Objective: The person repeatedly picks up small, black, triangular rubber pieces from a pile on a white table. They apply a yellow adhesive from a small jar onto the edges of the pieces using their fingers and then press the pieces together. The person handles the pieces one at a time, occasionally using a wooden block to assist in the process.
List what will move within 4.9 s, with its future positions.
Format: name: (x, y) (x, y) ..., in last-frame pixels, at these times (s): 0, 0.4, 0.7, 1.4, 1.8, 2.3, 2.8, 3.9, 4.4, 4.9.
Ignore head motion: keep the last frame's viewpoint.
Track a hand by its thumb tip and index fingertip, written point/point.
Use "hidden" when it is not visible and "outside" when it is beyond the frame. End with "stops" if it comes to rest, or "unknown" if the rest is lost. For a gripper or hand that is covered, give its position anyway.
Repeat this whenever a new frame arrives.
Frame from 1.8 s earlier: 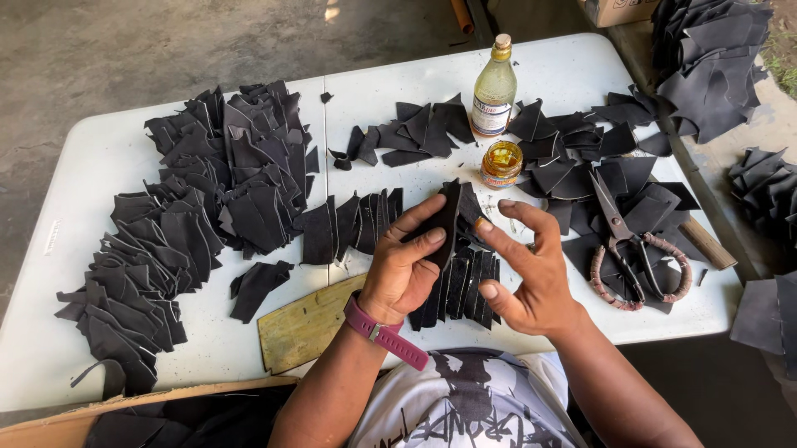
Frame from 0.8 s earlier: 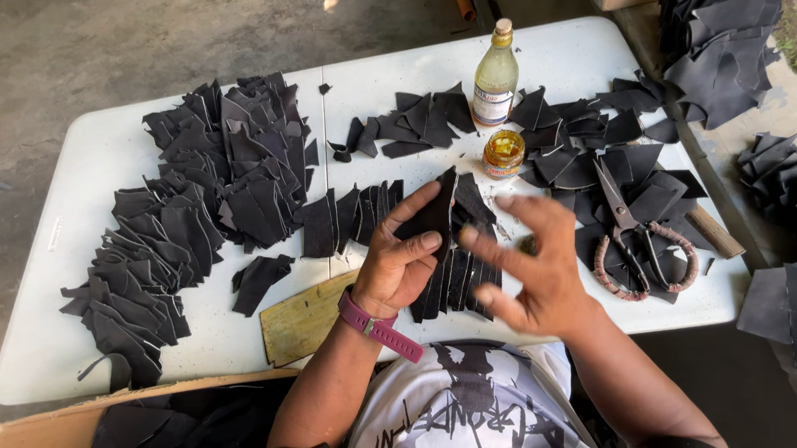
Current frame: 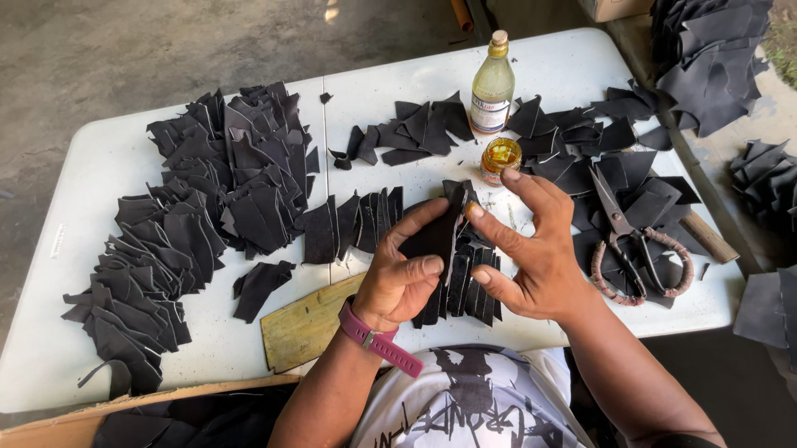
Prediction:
black rubber piece: (436, 234) (388, 227) (464, 266) (477, 284) stops
tapered black rubber piece: hidden hidden hidden hidden hidden hidden (414, 127) (443, 208) (442, 218) (442, 219)
left hand: (436, 266)/(446, 206) (379, 238)/(368, 196) (446, 273)/(460, 279) (407, 153)/(398, 152) (445, 136)/(423, 132) (417, 140)/(406, 131) (405, 143)/(403, 130) (433, 222)/(440, 188) (383, 212)/(440, 197) (374, 211)/(406, 168)
right hand: (471, 273)/(472, 210) (581, 214)/(591, 153) (583, 217)/(596, 154) (512, 174)/(508, 151) (509, 172)/(497, 150) (510, 178)/(510, 158) (524, 179)/(506, 155) (540, 226)/(519, 166) (463, 264)/(483, 177) (464, 254)/(488, 179)

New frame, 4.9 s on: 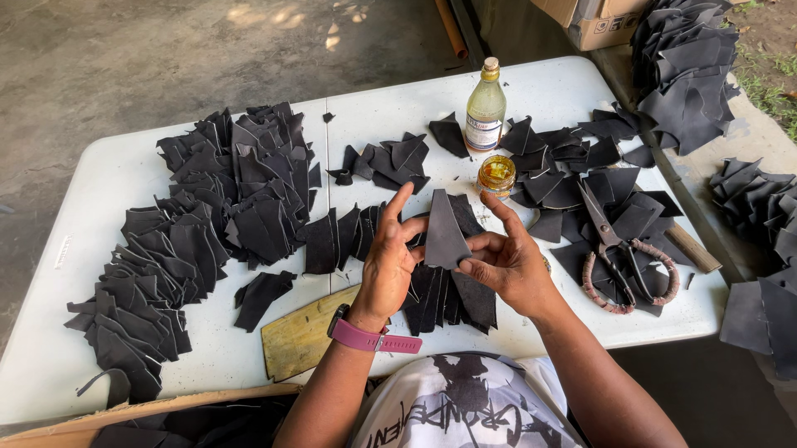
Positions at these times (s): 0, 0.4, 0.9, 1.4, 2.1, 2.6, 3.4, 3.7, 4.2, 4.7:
tapered black rubber piece: (445, 234) (452, 235) (456, 227) (485, 185) (500, 186) (518, 201) (541, 217) (540, 231) (478, 251) (472, 263)
metal scissors with wrapped handles: (608, 235) (608, 235) (608, 242) (539, 247) (532, 245) (545, 244) (562, 236) (577, 225) (606, 235) (614, 229)
left hand: (383, 224)/(411, 186) (446, 247)/(422, 195) (458, 237)/(462, 211) (491, 205)/(488, 165) (508, 206)/(510, 164) (526, 219)/(525, 173) (548, 237)/(551, 191) (544, 247)/(548, 209) (480, 260)/(484, 220) (468, 273)/(476, 226)
right hand: (465, 268)/(486, 198) (540, 254)/(581, 191) (621, 300)/(655, 219) (515, 286)/(562, 215) (505, 279)/(554, 217) (514, 273)/(567, 212) (539, 270)/(572, 210) (550, 253)/(593, 198) (612, 248)/(667, 207) (520, 298)/(502, 226)

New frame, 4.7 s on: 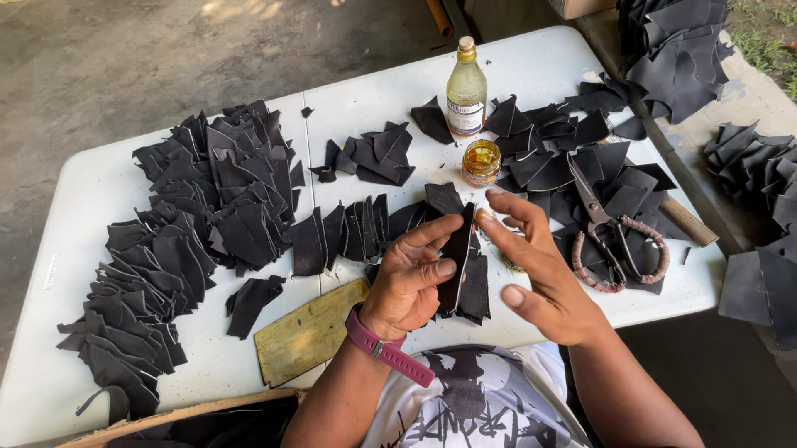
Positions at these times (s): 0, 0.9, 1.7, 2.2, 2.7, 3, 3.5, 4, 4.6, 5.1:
tapered black rubber piece: (455, 258) (443, 246) (441, 231) (437, 235) (442, 245) (444, 254) (466, 282) (467, 285) (460, 283) (460, 283)
left hand: (451, 268)/(457, 219) (440, 258)/(445, 209) (432, 256)/(440, 202) (434, 256)/(436, 201) (434, 273)/(442, 213) (437, 279)/(445, 218) (456, 282)/(464, 285) (450, 287)/(472, 273) (355, 163)/(361, 151) (356, 175)/(365, 155)
right hand: (502, 293)/(480, 218) (479, 336)/(459, 281) (480, 341)/(465, 269) (467, 339)/(453, 294) (468, 313)/(459, 256) (477, 266)/(475, 207) (579, 223)/(576, 175) (516, 205)/(519, 165) (486, 190)/(477, 169) (489, 195)/(484, 174)

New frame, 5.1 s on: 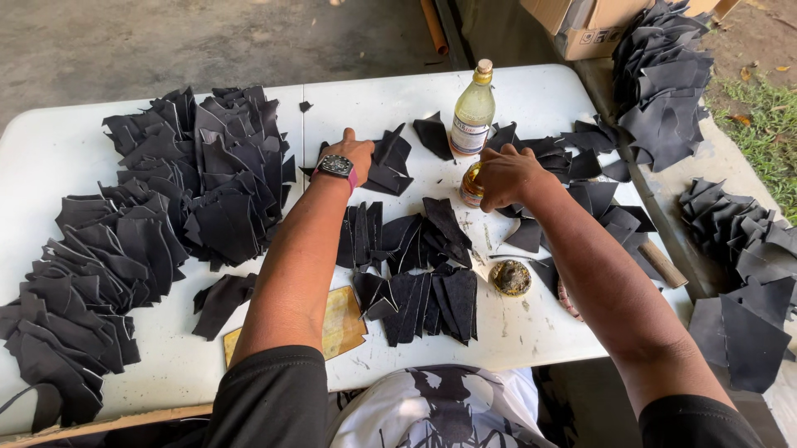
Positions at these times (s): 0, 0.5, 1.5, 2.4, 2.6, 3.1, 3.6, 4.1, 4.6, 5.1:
angular black rubber piece: hidden (366, 162) (431, 170) (446, 221) (445, 237) (448, 253) (443, 247) (436, 236) (437, 247) (443, 261)
left hand: (356, 174)/(367, 154) (371, 187)/(358, 168) (417, 203)/(410, 175) (449, 230)/(443, 191) (441, 249)/(445, 206) (440, 261)/(448, 213) (434, 254)/(443, 205) (428, 240)/(432, 192) (429, 254)/(435, 204) (433, 269)/(443, 218)
right hand: (491, 213)/(487, 192) (503, 210)/(482, 188) (535, 195)/(564, 130) (465, 244)/(506, 166) (495, 256)/(501, 193) (490, 268)/(486, 207) (478, 303)/(470, 253) (463, 320)/(456, 280) (466, 301)/(468, 243) (476, 259)/(483, 200)

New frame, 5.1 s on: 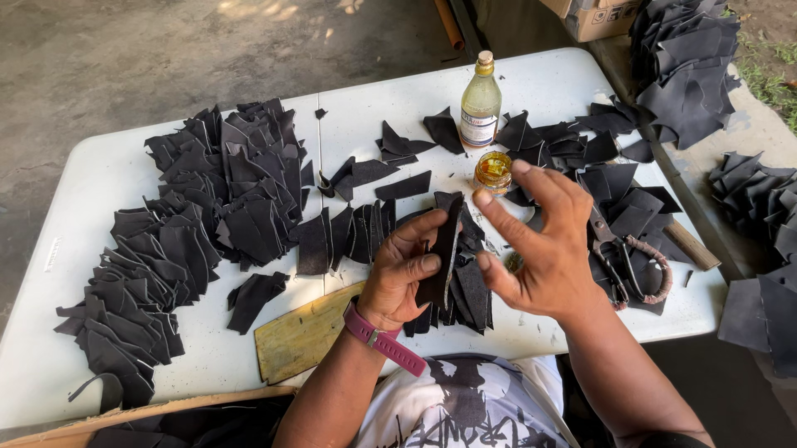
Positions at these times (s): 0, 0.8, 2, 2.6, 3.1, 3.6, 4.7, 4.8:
angular black rubber piece: (441, 251) (475, 277) (446, 283) stops
long black rubber piece: (403, 187) (403, 187) hidden (410, 215) (423, 235) (432, 258) stops
left hand: (435, 261)/(444, 212) (445, 295)/(457, 303) (409, 145)/(406, 151) (404, 216)/(397, 176) (421, 239)/(424, 207) (427, 258)/(430, 217) (418, 257)/(425, 212) (423, 262)/(432, 212)
right hand: (474, 249)/(477, 191) (557, 221)/(571, 175) (498, 194)/(494, 178) (496, 192)/(499, 166) (532, 256)/(519, 197) (461, 262)/(460, 199) (454, 330)/(438, 278) (448, 308)/(436, 256)

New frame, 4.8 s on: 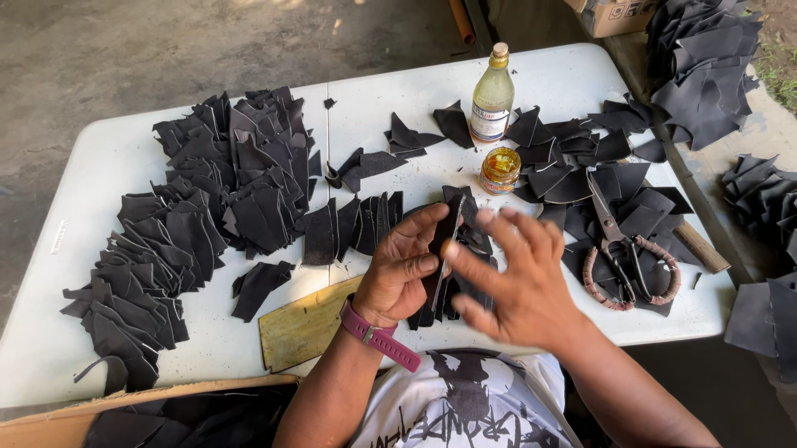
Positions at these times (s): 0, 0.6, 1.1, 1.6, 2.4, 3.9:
long black rubber piece: (442, 249) (439, 227) (429, 220) (436, 242) (432, 233) (448, 256)
left hand: (434, 259)/(443, 208) (436, 254)/(443, 200) (433, 249)/(429, 190) (430, 259)/(434, 203) (437, 262)/(434, 223) (446, 283)/(437, 223)
right hand: (458, 306)/(447, 253) (460, 306)/(450, 265) (463, 308)/(453, 275) (474, 353)/(446, 306) (486, 318)/(463, 284) (511, 231)/(516, 171)

